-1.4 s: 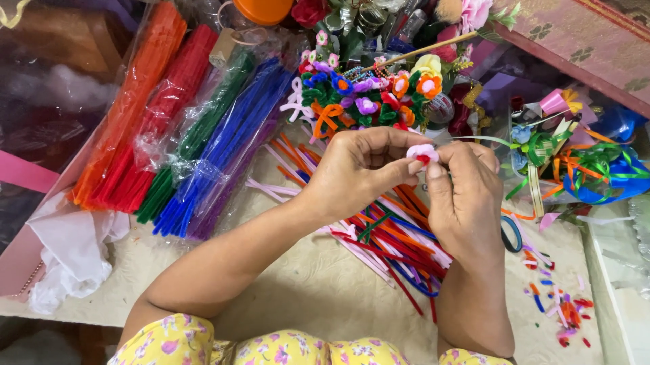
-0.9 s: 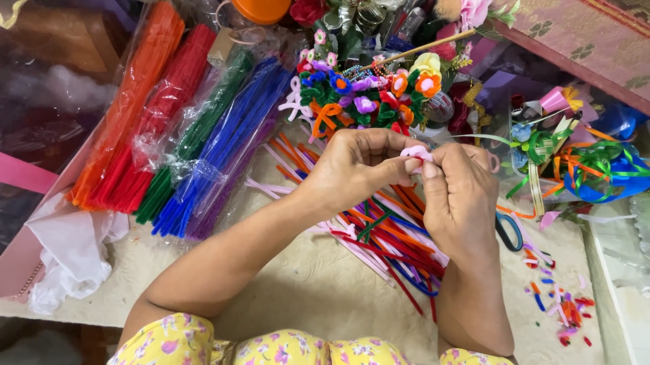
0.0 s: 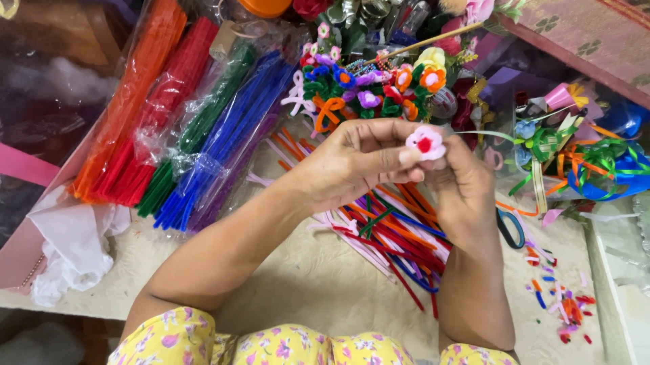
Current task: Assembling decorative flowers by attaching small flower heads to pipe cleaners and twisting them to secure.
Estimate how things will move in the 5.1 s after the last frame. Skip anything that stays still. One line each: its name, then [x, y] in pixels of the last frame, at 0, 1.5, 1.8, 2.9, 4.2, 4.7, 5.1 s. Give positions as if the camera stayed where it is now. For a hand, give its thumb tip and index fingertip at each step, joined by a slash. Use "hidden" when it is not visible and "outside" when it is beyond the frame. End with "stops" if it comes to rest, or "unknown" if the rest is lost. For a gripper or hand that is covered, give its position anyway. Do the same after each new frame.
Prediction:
pink pipe-cleaner flower with red center: [426, 144] [370, 174] [366, 203] [362, 179] [348, 184] stops
pink pipe-cleaner flower with red center: [350, 227] [348, 213] [343, 220] [347, 177] [346, 182] [341, 176] [358, 166]
long green pipe cleaner: hidden hidden hidden hidden [438, 215] [460, 207] [467, 212]
left hand: [417, 155]/[436, 135] [341, 226]/[342, 212] [338, 232]/[339, 217] [350, 191]/[345, 194] [344, 193]/[347, 189] [353, 191]/[336, 165] [361, 174]/[357, 190]
right hand: [431, 148]/[416, 161] [384, 192]/[384, 183] [377, 229]/[372, 214] [369, 210]/[361, 191] [412, 207]/[414, 205] [455, 205]/[444, 197] [462, 213]/[450, 204]

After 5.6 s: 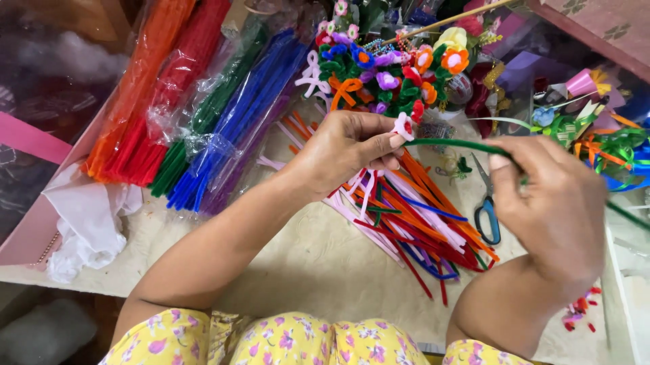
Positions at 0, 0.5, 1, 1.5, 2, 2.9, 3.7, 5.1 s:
pink pipe-cleaner flower with red center: [403, 127] [395, 116] [369, 157] [373, 166] hidden hidden hidden hidden
long green pipe cleaner: [518, 163] [491, 159] [442, 190] [490, 237] stops
short crossed green pipe-cleaner piece: [379, 210] [379, 210] [379, 210] [379, 210] [391, 203] [409, 170] [416, 147] [411, 140]
left hand: [402, 140]/[405, 144] [393, 130]/[399, 130] [370, 173]/[369, 164] [375, 200]/[375, 200] [381, 198]/[381, 194] [403, 168]/[407, 167] [411, 151]/[411, 155] [409, 147]/[412, 143]
right hand: [502, 156]/[487, 144] [444, 148]/[432, 149] [411, 170]/[404, 165] [398, 202]/[384, 194] [405, 215]/[391, 197] [452, 178]/[446, 178] [439, 157]/[432, 149] [433, 151]/[418, 133]

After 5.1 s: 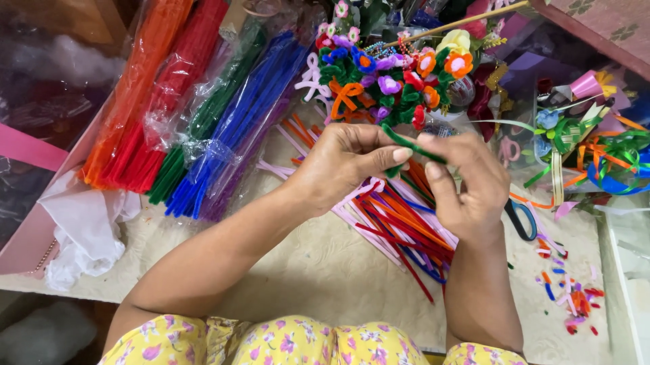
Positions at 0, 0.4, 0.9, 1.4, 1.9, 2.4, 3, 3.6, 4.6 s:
short crossed green pipe-cleaner piece: [409, 148] [408, 140] [400, 152] [410, 159] [426, 177] [424, 180] [418, 183] [408, 150] [400, 149]
left hand: [408, 154]/[411, 148] [405, 143]/[414, 141] [388, 164]/[387, 168] [395, 170]/[394, 169] [420, 180]/[422, 188] [422, 188]/[422, 183] [419, 190]/[421, 184] [406, 156]/[409, 150] [397, 146]/[400, 146]
right hand: [432, 158]/[418, 140] [434, 150]/[423, 152] [410, 154]/[400, 147] [408, 154]/[394, 148] [442, 160]/[429, 164] [434, 165]/[424, 171] [425, 165]/[409, 168] [412, 166]/[402, 167] [411, 160]/[418, 140]

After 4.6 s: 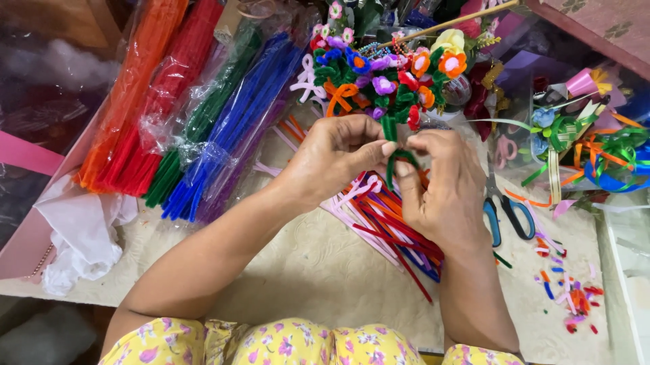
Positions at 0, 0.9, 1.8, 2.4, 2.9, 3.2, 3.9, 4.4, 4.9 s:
short crossed green pipe-cleaner piece: [394, 150] [399, 156] [419, 170] [418, 166] [413, 172] [410, 176] [406, 147] [396, 153] [394, 148]
left hand: [391, 147]/[394, 147] [391, 159]/[395, 145] [411, 179]/[414, 161] [402, 165]/[424, 141] [414, 170]/[404, 169] [409, 184]/[411, 176] [408, 149]/[409, 140] [401, 143]/[404, 137] [389, 140]/[388, 134]
right hand: [405, 160]/[412, 141] [401, 158]/[406, 156] [424, 165]/[423, 177] [422, 167]/[426, 170] [424, 162]/[424, 171] [417, 164]/[416, 174] [406, 158]/[406, 173] [394, 158]/[395, 177] [396, 156]/[393, 163]

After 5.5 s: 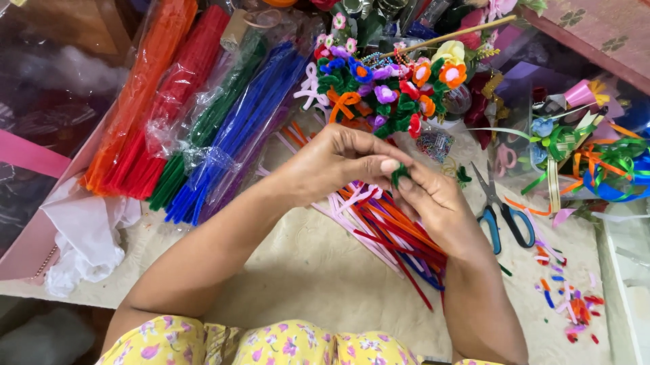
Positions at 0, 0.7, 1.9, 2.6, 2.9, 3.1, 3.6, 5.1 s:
short crossed green pipe-cleaner piece: [399, 174] [396, 173] [395, 154] [410, 135] [415, 135] [413, 138] [414, 145] [410, 174]
left hand: [401, 167]/[413, 160] [397, 162]/[403, 154] [399, 150]/[398, 141] [417, 130]/[413, 121] [414, 123]/[416, 114] [419, 143]/[419, 131] [412, 139]/[411, 134] [399, 173]/[403, 168]
right hand: [401, 178]/[376, 161] [406, 171]/[397, 192] [409, 158]/[403, 164] [415, 149]/[418, 150] [422, 145]/[424, 153] [423, 149]/[422, 158] [417, 152]/[420, 148] [428, 169]/[423, 174]

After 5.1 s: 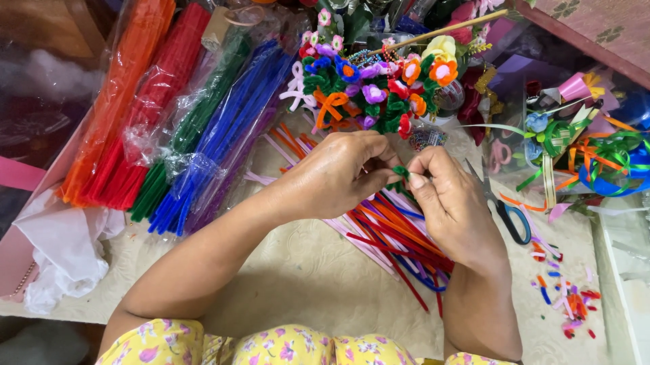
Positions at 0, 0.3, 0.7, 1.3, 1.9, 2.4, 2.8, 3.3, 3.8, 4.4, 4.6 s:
short crossed green pipe-cleaner piece: [400, 177] [401, 174] [396, 163] [404, 152] [399, 160] [409, 170] [410, 172] [406, 165] stops
left hand: [389, 177]/[393, 172] [403, 169]/[407, 158] [399, 147]/[402, 142] [403, 141]/[406, 132] [409, 167]/[415, 150] [403, 165]/[413, 151] [403, 164]/[410, 153] [410, 165]/[412, 152] [405, 164]/[408, 156] stops
right hand: [419, 172]/[414, 177] [418, 172]/[412, 177] [406, 161]/[402, 176] [415, 159]/[400, 176] [417, 163]/[400, 184] [423, 168]/[414, 194] [422, 171]/[412, 198] [423, 162]/[411, 184] [423, 165]/[415, 176] [421, 167]/[417, 170] [424, 169]/[418, 179]

